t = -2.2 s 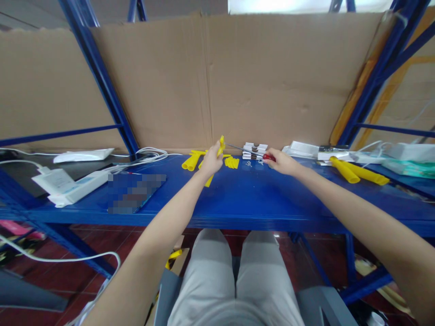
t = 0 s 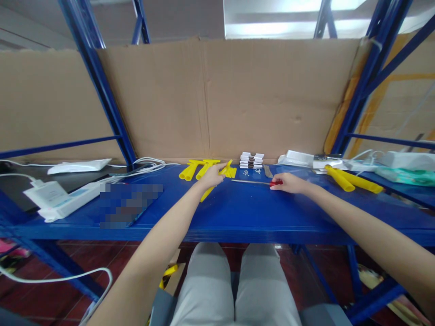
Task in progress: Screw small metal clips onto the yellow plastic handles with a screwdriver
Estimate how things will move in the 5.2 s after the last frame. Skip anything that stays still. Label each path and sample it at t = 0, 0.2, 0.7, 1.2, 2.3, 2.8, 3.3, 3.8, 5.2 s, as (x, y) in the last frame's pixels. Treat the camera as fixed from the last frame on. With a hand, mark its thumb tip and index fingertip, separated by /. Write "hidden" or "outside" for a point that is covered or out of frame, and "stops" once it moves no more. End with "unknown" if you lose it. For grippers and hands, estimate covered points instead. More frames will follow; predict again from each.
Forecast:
yellow T-shaped plastic handle: (215, 180) (215, 181) (216, 183) (218, 184) (219, 184) (221, 186) (221, 186) (220, 187) (216, 184)
right hand: (269, 188)/(273, 187) (268, 188)/(271, 187) (263, 185)/(265, 185) (243, 169)/(241, 170) (237, 169)/(240, 170) (239, 167)/(241, 169) (237, 167)/(240, 168) (240, 166)/(240, 168) (267, 183)/(269, 185)

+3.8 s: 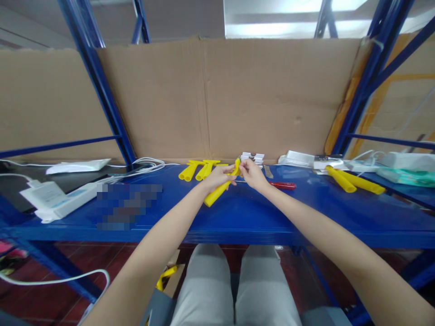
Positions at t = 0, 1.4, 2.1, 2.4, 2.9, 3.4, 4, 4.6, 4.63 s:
left hand: (236, 178)/(241, 166) (228, 177)/(230, 163) stops
right hand: (240, 167)/(240, 168) (267, 184)/(269, 186) (272, 179)/(272, 180) stops

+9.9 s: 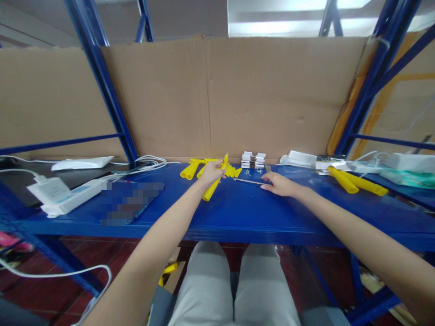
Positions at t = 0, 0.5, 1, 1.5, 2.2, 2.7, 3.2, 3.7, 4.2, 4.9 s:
yellow T-shaped plastic handle: (215, 182) (216, 182) (216, 182) (216, 181) (218, 182) (218, 182) (218, 182) (224, 180) (245, 176) (239, 173)
left hand: (225, 171)/(224, 159) (227, 171)/(225, 158) (226, 171)/(224, 158) (226, 171)/(225, 158) (230, 169)/(229, 158) (229, 168)/(229, 158) (229, 168)/(229, 158) (232, 168)/(234, 161) (249, 168)/(254, 165) (247, 167)/(253, 161)
right hand: (261, 185)/(259, 180) (235, 179)/(232, 180) (234, 178)/(232, 181) (252, 164)/(250, 167) (261, 170)/(261, 170) unknown

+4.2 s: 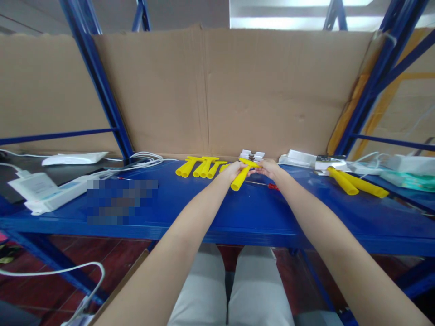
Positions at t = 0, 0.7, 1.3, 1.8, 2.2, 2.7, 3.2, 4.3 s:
yellow T-shaped plastic handle: (243, 175) (237, 172) (212, 174) (215, 176) (217, 177) (217, 177) (214, 177) (210, 175)
small yellow plastic strip: hidden hidden (233, 167) (238, 170) (239, 172) (240, 169) (241, 166) (277, 168)
left hand: (247, 167)/(252, 164) (245, 165)/(252, 159) (221, 174)/(234, 169) (223, 177)/(238, 171) (225, 178)/(240, 170) (227, 177)/(238, 172) (225, 175)/(234, 172) (222, 173)/(229, 168)
right hand: (255, 165)/(255, 162) (252, 165)/(250, 162) (238, 170)/(238, 171) (238, 170)/(239, 170) (237, 169)/(239, 169) (237, 166)/(238, 165) (240, 164)/(237, 164) (263, 162)/(266, 162)

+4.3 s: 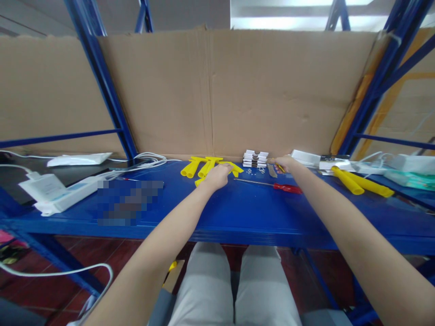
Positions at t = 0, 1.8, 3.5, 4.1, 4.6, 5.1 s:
small yellow plastic strip: (281, 168) (263, 156) hidden hidden hidden hidden
left hand: (226, 173)/(234, 168) (221, 168)/(226, 164) stops
right hand: (267, 162)/(270, 162) (262, 153)/(265, 151) unknown

